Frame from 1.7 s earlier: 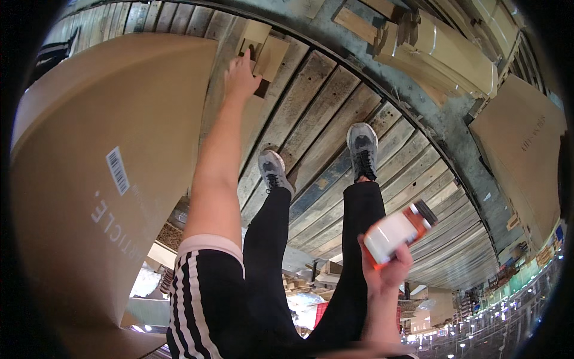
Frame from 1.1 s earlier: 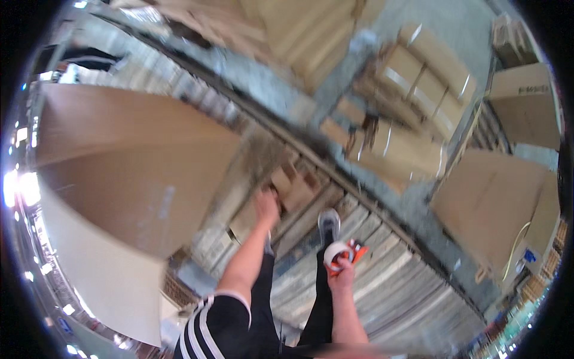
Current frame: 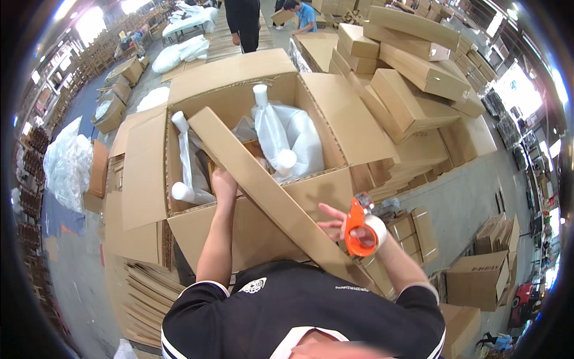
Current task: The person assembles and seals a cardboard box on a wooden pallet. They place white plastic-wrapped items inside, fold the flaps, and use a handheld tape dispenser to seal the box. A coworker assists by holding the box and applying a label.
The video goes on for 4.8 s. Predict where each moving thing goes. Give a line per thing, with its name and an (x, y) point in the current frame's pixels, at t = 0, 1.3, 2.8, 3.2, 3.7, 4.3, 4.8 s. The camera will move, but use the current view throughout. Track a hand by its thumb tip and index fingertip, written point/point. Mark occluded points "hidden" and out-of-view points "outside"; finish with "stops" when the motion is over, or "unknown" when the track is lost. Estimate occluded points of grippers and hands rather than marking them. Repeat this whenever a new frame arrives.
orange tape dispenser: (363, 229) (356, 143) (314, 129) (321, 134) (365, 112) (356, 125) (335, 96)
long folded cardboard spacer: (278, 197) (326, 128) (289, 129) (212, 107) (276, 108) (274, 136) (230, 103)
left hand: (232, 165)/(237, 166) (294, 139)/(283, 138) (281, 100)/(263, 104) (151, 44)/(178, 30) (275, 105)/(278, 116) (301, 144)/(300, 121) (266, 111)/(278, 95)
right hand: (354, 237)/(328, 218) (349, 140)/(348, 133) (313, 124)/(303, 114) (312, 134)/(297, 126) (354, 104)/(351, 95) (346, 119)/(351, 108) (329, 90)/(326, 87)

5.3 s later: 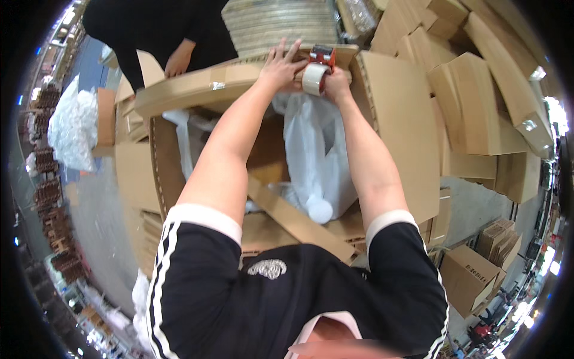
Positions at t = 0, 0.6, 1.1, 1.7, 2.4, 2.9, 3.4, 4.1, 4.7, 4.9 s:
orange tape dispenser: (317, 72) (406, 300) (467, 302) (377, 227) (355, 234) (307, 217) (341, 211) (343, 221) (335, 223) (337, 228)
long folded cardboard spacer: (242, 83) (240, 110) stops
long folded cardboard spacer: (291, 221) (290, 231) (306, 245) (258, 241) (238, 244) (271, 242) (265, 244) (259, 254) stops
left hand: (298, 86)/(308, 60) (277, 235)/(300, 215) (294, 242)/(311, 223) (305, 262)/(323, 226) (297, 256)/(315, 247) (286, 253)/(271, 229) (226, 271)/(218, 243) (199, 271)/(199, 246) (201, 265)/(206, 257) (199, 267)/(201, 256)
right hand: (324, 67)/(317, 64) (410, 289)/(405, 285) (475, 287)/(473, 282) (380, 225)/(381, 220) (351, 225)/(345, 219) (312, 222)/(308, 211) (338, 212)/(336, 204) (339, 224)/(341, 219) (330, 227)/(335, 218) (332, 230)/(335, 221)

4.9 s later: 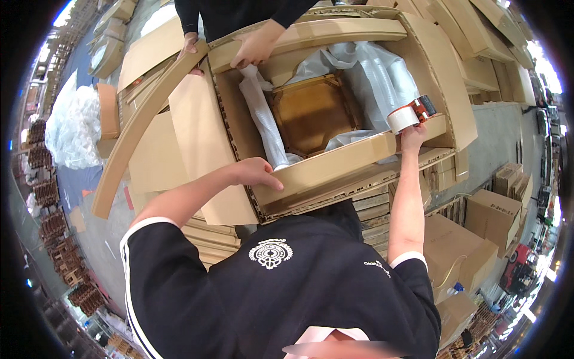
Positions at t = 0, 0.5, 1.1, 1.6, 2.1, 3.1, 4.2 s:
orange tape dispenser: (411, 115) (413, 114) (404, 115) (394, 118) (439, 156) (447, 148) (447, 144)
long folded cardboard spacer: (350, 158) (350, 157) (349, 163) (348, 157) (348, 159) (342, 170) (342, 170)
left hand: (278, 192)/(272, 185) (281, 185)/(280, 179) (280, 187)/(278, 179) (318, 182)/(306, 154) (343, 167)/(335, 152) (264, 181)/(257, 176) (396, 99)/(378, 94)
right hand: (407, 117)/(407, 109) (410, 117)/(410, 111) (402, 120)/(401, 114) (393, 124)/(392, 114) (444, 150)/(438, 140) (445, 145)/(451, 140) (447, 143)/(448, 135)

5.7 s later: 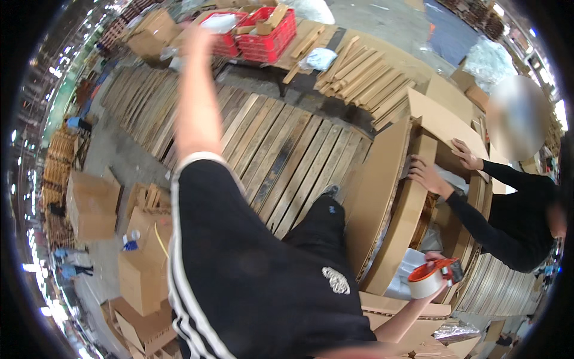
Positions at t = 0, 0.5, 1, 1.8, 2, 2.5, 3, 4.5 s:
orange tape dispenser: (433, 276) (374, 322) (312, 346) (405, 289) (376, 304) (369, 297) (369, 304) (387, 299)
long folded cardboard spacer: (405, 215) (405, 215) (383, 203) (384, 206) (384, 205) (387, 211) (390, 214) (389, 220)
short cardboard edge protector: (404, 307) (404, 307) (404, 307) (404, 307) (407, 312) (400, 308) (391, 300) (392, 305)
left hand: (214, 35)/(208, 38) (413, 169)/(425, 160) (344, 279)/(370, 287) (348, 279)/(368, 291) (350, 279)/(361, 283) (350, 278)/(366, 284) (398, 293)/(392, 293) (389, 214)/(402, 197)
right hand: (439, 265)/(433, 259) (379, 311)/(385, 309) (322, 336)/(326, 334) (402, 296)/(411, 297) (381, 300)/(392, 304) (362, 298)/(375, 302) (367, 302)/(376, 307) (391, 312)/(399, 300)

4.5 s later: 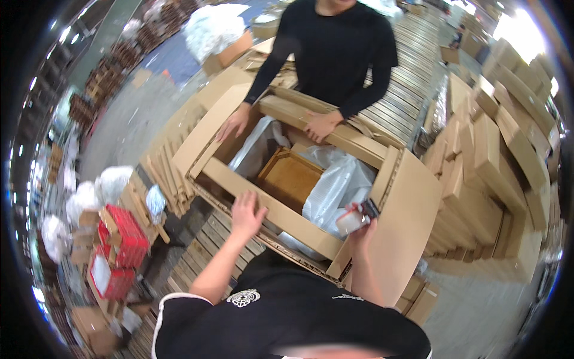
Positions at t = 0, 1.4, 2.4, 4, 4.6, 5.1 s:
orange tape dispenser: (357, 217) (197, 131) (239, 146) (232, 156) stops
long folded cardboard spacer: (272, 209) (233, 251) stops
left hand: (265, 210)/(253, 193) (194, 164)/(191, 159) (183, 185)/(179, 188) (188, 188)/(186, 190) (191, 182)/(184, 185) (188, 179)/(184, 182)
right hand: (373, 213)/(363, 204) (192, 139)/(201, 120) (238, 143)/(241, 135) (233, 154)/(236, 146) stops

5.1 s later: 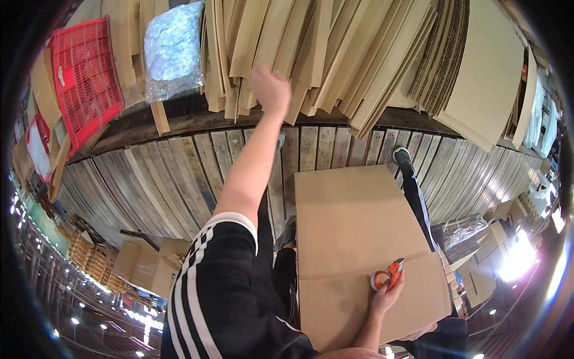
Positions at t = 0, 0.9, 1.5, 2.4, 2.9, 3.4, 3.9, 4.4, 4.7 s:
orange tape dispenser: (387, 276) (384, 265) outside (308, 357) outside (281, 356) (277, 350) (272, 348) (280, 346)
long cardboard edge protector: (289, 49) (315, 26) outside (303, 358) outside (290, 343) (277, 342) (270, 343) (270, 342)
long cardboard edge protector: hidden (331, 29) outside (335, 357) (367, 351) stops
left hand: (283, 76)/(269, 69) (314, 137)/(314, 135) outside outside outside (267, 355)/(267, 350) (285, 352)/(276, 344) (278, 348)/(269, 340) (278, 344)/(270, 337)
right hand: (389, 282)/(403, 271) (387, 273)/(402, 263) outside (311, 358)/(315, 358) outside (280, 354)/(285, 354) (276, 349)/(280, 348) (274, 348)/(277, 347) (280, 347)/(286, 345)

